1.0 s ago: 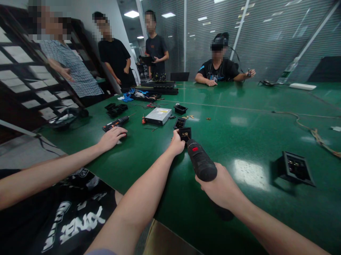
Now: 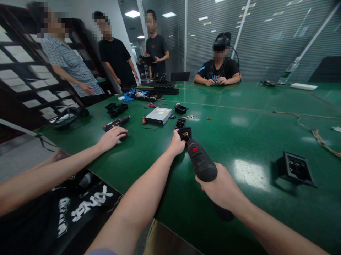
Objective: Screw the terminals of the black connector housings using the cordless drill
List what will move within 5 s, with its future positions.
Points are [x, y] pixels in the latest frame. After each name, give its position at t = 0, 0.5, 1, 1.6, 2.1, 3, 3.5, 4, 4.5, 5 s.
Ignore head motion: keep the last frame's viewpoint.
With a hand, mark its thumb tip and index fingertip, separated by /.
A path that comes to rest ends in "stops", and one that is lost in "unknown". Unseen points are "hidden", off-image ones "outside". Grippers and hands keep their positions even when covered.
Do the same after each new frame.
black cordless drill: [203, 165] [204, 165] [204, 165] [203, 165] [206, 166] [203, 166] [203, 165] [204, 165] [204, 173] [204, 167]
right hand: [200, 175]/[201, 179] [200, 174]/[200, 179] [201, 175]/[201, 179] [200, 174]/[201, 179] [200, 175]/[201, 181] [200, 174]/[199, 178] [201, 174]/[200, 178] [200, 173]/[201, 179] [201, 182]/[202, 187] [200, 175]/[202, 180]

